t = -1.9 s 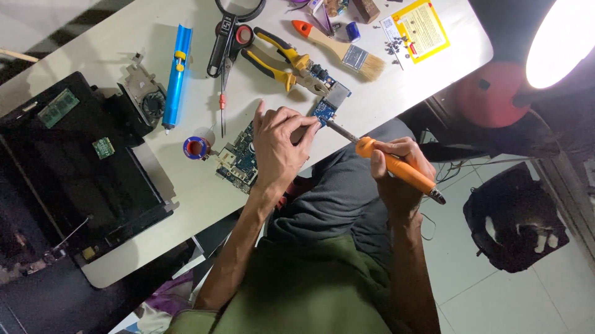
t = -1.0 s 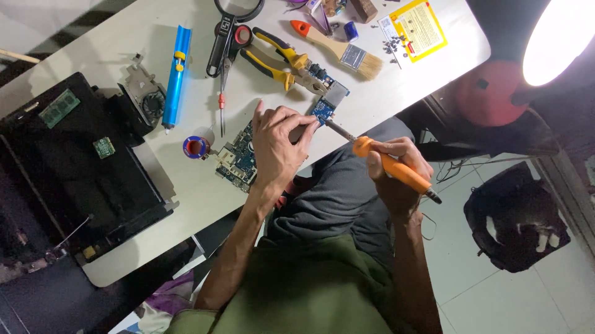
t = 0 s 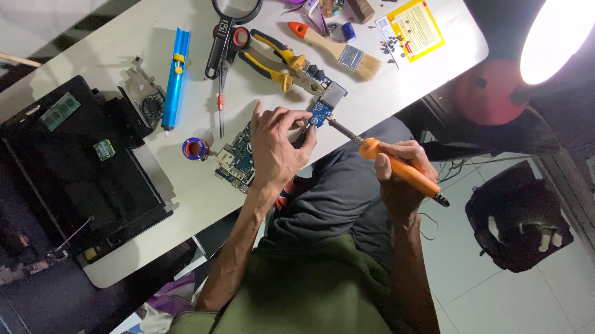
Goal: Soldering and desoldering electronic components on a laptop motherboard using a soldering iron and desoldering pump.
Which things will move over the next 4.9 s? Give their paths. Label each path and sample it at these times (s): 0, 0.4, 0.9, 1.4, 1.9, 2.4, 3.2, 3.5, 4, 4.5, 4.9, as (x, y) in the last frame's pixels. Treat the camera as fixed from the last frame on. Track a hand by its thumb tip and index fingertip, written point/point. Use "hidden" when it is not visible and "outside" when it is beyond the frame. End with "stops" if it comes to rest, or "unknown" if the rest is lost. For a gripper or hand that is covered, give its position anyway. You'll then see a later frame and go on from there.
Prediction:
orange soldering iron: (387, 160) (385, 159) (381, 158) (379, 157) (375, 154) (373, 152) (405, 165) stops
right hand: (376, 147)/(390, 141) (375, 150)/(385, 143) (370, 151)/(379, 144) (370, 150)/(375, 142) (366, 143)/(373, 140) (365, 141)/(369, 142) (404, 156)/(414, 149) (403, 159)/(413, 152) (403, 157)/(419, 152) (402, 151)/(419, 147) (401, 150)/(419, 147)

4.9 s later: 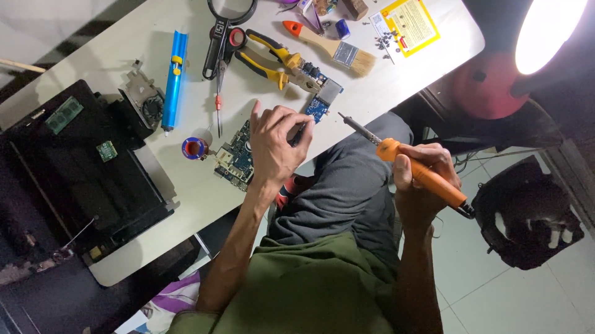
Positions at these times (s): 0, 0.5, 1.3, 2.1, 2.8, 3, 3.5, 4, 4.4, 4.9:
right hand: (399, 145)/(417, 142) (395, 146)/(413, 141) (393, 149)/(407, 144) (393, 149)/(407, 142) (389, 149)/(409, 148) (387, 153)/(405, 148) (386, 150)/(408, 148) (386, 148)/(406, 147) (387, 151)/(402, 146) (388, 152)/(401, 145)

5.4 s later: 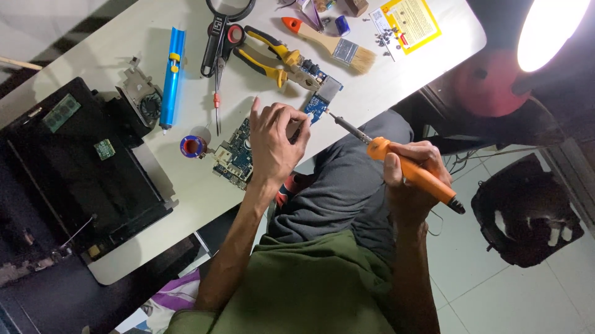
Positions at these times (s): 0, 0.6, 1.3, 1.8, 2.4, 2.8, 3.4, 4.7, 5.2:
orange soldering iron: (393, 161) (393, 161) (392, 161) (389, 160) (396, 163) (405, 169) (419, 170) (448, 182) outside
tiny blue electronic component: hidden hidden hidden hidden hidden hidden hidden (391, 132) (375, 191)
left hand: (309, 121)/(304, 117) (313, 122)/(307, 115) (312, 120)/(308, 113) (317, 124)/(307, 110) (313, 120)/(309, 114) (310, 119)/(306, 112) (310, 124)/(306, 121) (394, 134)/(379, 119) (369, 194)/(364, 191)
right hand: (391, 148)/(402, 142) (389, 147)/(404, 143) (388, 149)/(405, 144) (386, 146)/(403, 142) (391, 155)/(406, 147) (405, 165)/(418, 157) (423, 167)/(421, 158) (453, 182)/(455, 174) (450, 2)/outside

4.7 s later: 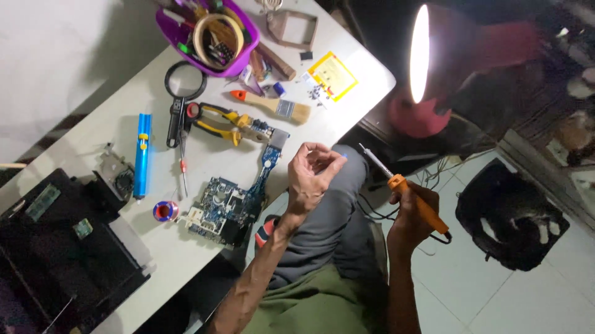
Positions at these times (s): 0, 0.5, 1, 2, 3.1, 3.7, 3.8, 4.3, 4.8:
orange soldering iron: (404, 193) (354, 44) outside outside stops
tiny blue electronic component: (344, 159) (350, 213) (331, 216) (346, 99) (350, 57) stops
left hand: (346, 160)/(332, 150) (345, 217)/(340, 215) (328, 222)/(322, 217) (349, 98)/(339, 99) (347, 63)/(343, 51) (347, 64)/(343, 53) (346, 63)/(342, 52) (344, 63)/(342, 54) (344, 63)/(337, 50)
right hand: (410, 192)/(411, 185) (347, 56)/(357, 42) outside (362, 94)/(358, 86) (352, 63)/(353, 53) (350, 65)/(352, 59) (350, 65)/(352, 61) (346, 65)/(349, 60) (345, 66)/(347, 56)

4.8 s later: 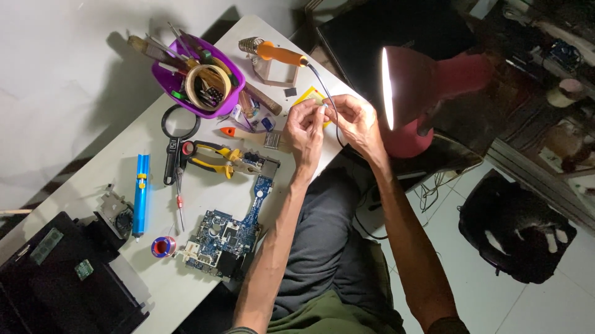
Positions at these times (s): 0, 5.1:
right hand: (324, 111)/(325, 102) outside

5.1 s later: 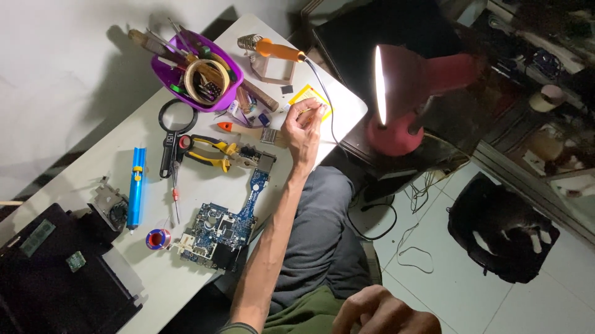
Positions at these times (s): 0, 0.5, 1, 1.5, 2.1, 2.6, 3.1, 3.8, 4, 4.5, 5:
tiny blue electronic component: (324, 107) (325, 107) (314, 108) (298, 221) (271, 225) (258, 212) (259, 207) (266, 210) stops
left hand: (324, 113)/(317, 102) (323, 112)/(318, 102) (312, 114)/(308, 106) (294, 224)/(292, 220) (270, 231)/(266, 227) (262, 218)/(259, 210) (255, 210)/(255, 206) (261, 212)/(262, 212) stops

